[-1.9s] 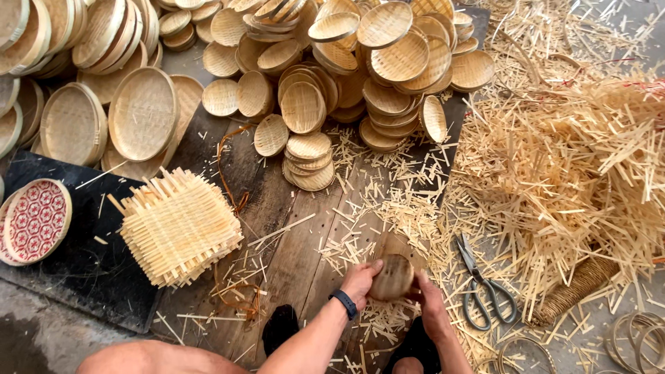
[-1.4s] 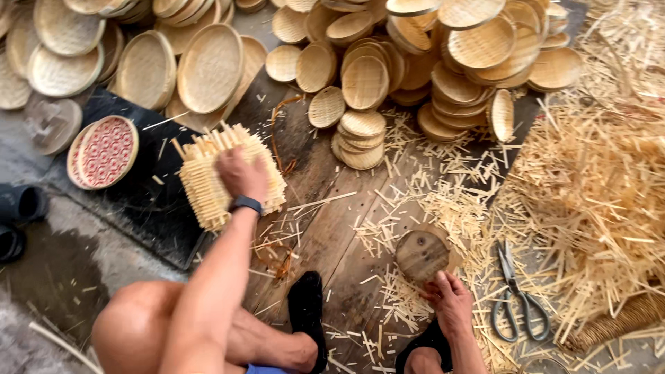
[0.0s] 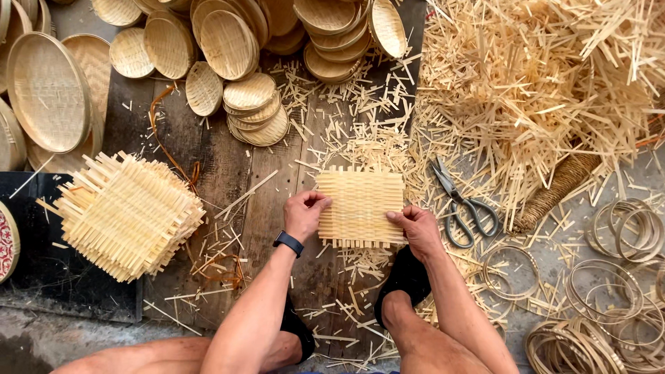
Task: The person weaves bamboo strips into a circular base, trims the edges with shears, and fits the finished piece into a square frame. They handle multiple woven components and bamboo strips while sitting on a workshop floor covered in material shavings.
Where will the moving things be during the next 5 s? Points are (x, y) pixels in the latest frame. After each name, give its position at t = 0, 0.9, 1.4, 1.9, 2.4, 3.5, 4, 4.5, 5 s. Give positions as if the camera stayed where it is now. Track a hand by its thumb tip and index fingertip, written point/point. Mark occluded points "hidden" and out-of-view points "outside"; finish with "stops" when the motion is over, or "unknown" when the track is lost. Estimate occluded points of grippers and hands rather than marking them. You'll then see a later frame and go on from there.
woven bamboo mat: (359, 207) (371, 205) (374, 198) (375, 199) (396, 203) (404, 213) (408, 212) (437, 227) (437, 227)
bundle of bamboo rings: (575, 349) (575, 349) (575, 349) (575, 349) (575, 349) (575, 349) (575, 349) (575, 349) (590, 345)
left hand: (328, 201)/(324, 199) (330, 202)/(312, 187) (349, 211)/(326, 193) (356, 214)/(336, 204) (356, 211)/(334, 182) (345, 188)/(337, 186) (345, 185)/(336, 183) (321, 180)/(301, 171) (313, 177)/(297, 168)
right hand: (389, 214)/(397, 221) (389, 215)/(395, 213) (390, 220)/(394, 221) (389, 220)/(391, 219) (389, 222)/(392, 224) (399, 205)/(406, 205) (401, 195)/(410, 193) (513, 247)/(524, 246) (608, 337)/(627, 336)

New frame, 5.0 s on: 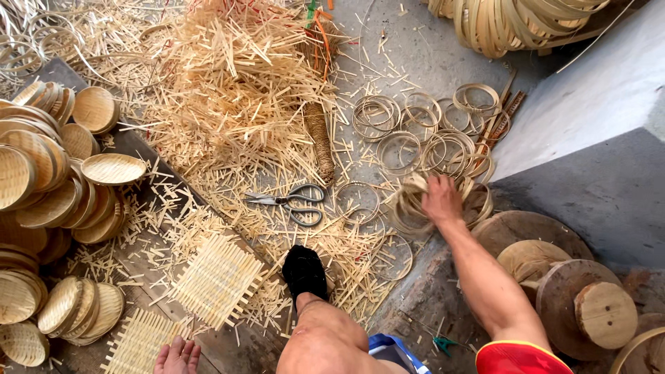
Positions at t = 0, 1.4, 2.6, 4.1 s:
thin bamboo ring: hidden (349, 159) (332, 218) hidden
bundle of bamboo rings: (439, 204) (389, 165) stops
left hand: (178, 332)/(164, 340) (300, 224)/(272, 191) (289, 190)/(303, 182) (143, 237)/(178, 239)
right hand: (428, 193)/(431, 181) (343, 173)/(337, 167) (319, 193)/(317, 185) (161, 323)/(154, 298)

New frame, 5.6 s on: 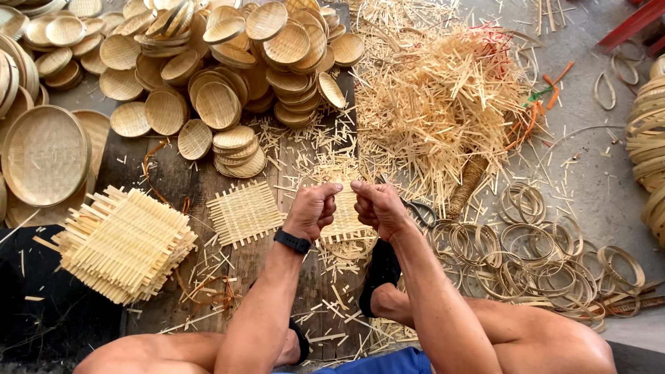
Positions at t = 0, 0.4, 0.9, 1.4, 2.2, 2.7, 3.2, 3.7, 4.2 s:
thin bamboo ring: (346, 190) (344, 197) (340, 206) (331, 212) (330, 216) stops
left hand: (338, 185)/(328, 197) (318, 177)/(326, 194) (309, 182)/(316, 195) (309, 217)/(306, 215) (308, 217)/(306, 213) (310, 221)/(306, 216) (308, 222)/(305, 218) (331, 197)/(329, 195) (334, 196)/(333, 199)
right hand: (355, 181)/(368, 205) (369, 171)/(370, 194) (364, 183)/(362, 192) (351, 204)/(353, 200) (350, 210)/(353, 207) (350, 214)/(353, 212) (350, 211)/(353, 208) (331, 233)/(333, 248) (329, 236)/(329, 251)

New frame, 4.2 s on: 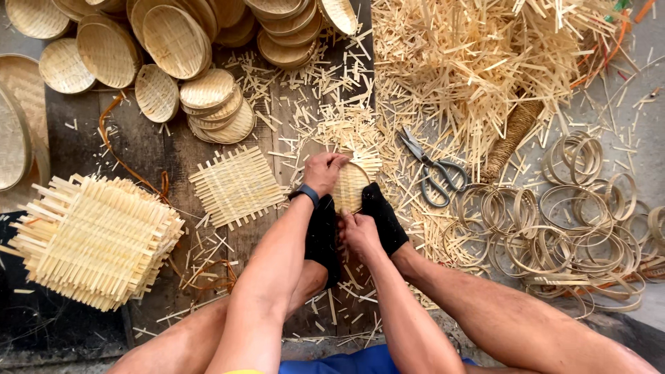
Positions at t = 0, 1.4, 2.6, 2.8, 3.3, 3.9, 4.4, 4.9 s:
round wooden mold with block handle: hidden (352, 202) (351, 187) (353, 187) (353, 190) (352, 192) (349, 191) (347, 190)
woven bamboo mat: (350, 184) (358, 197) (353, 177) (354, 176) (354, 182) (355, 183) (353, 183) (350, 181)
metal shears: (432, 168) (420, 180) (399, 197) (391, 189) (388, 186) (391, 188) (384, 185) (379, 182)
left hand: (347, 159)/(346, 161) (344, 224)/(349, 200) (361, 193)/(349, 170) (361, 195)/(353, 171) (358, 202)/(353, 175) (354, 205)/(357, 180) (352, 208)/(362, 183) (346, 204)/(347, 177)
right hand: (341, 210)/(341, 227) (430, 210)/(438, 189) (413, 200)/(424, 201) (403, 195)/(417, 188) (403, 194)/(417, 187) (412, 188)/(422, 188) (407, 186)/(416, 182) (394, 190)/(409, 182)

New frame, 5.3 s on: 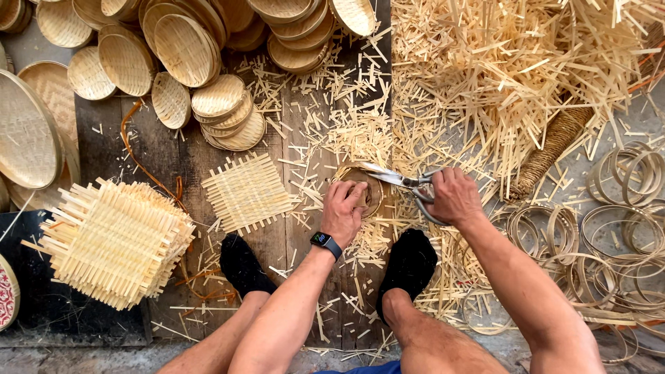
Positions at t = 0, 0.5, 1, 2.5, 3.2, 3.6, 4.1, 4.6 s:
round wooden mold with block handle: (359, 193) (357, 196) (354, 194) (355, 198) (367, 205) (367, 203) (378, 212) (379, 214)
woven bamboo mat: (357, 187) (355, 189) (355, 190) (355, 197) (365, 209) (366, 205) (365, 200) (371, 199)
thin bamboo ring: (357, 189) (355, 191) (355, 192) (356, 197) (367, 209) (367, 205) stops
metal shears: (407, 184) (415, 187) (404, 185) (453, 171) (459, 175) stops
left hand: (358, 208)/(365, 184) (363, 205)/(353, 183) (365, 205)/(361, 187) (341, 182)/(333, 174) (352, 192)/(347, 189) (351, 215)/(355, 217) (367, 203)/(364, 194) (363, 195)/(364, 190)
right hand: (422, 189)/(442, 183) (423, 199)/(447, 185) (416, 198)/(439, 182) (452, 201)/(477, 179) (390, 201)/(391, 203) (387, 216)/(391, 217) (366, 218)/(382, 213) (369, 218)/(381, 218)

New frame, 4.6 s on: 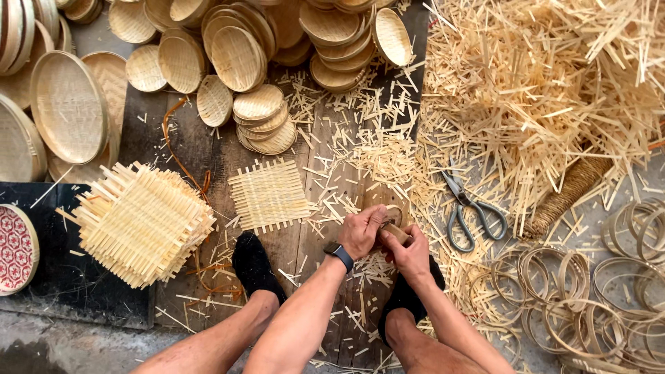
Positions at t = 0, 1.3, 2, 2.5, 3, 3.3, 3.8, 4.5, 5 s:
round wooden mold with block handle: (394, 232) (367, 215) (368, 211) hidden hidden hidden hidden hidden hidden
woven bamboo mat: (386, 217) (231, 45) stops
woven bamboo mat: (269, 195) (269, 195) (282, 175) (365, 215) (368, 216) (376, 211) (406, 232) stops
thin bamboo ring: hidden hidden hidden hidden hidden hidden hidden outside (561, 268)
left hand: (382, 210)/(383, 206) (311, 196)/(302, 191) (264, 192)/(253, 189) (341, 219)/(337, 210) (342, 219)/(338, 209) (343, 216)/(339, 202) (332, 193)/(314, 178) (399, 189)/(390, 170) (500, 319)/(531, 314)
right hand: (384, 234)/(395, 236) (386, 223)/(385, 215) (405, 217)/(398, 219) (394, 228)/(402, 215) (392, 228)/(398, 218) (397, 225)/(404, 217) (623, 301)/outside outside outside/(639, 242)

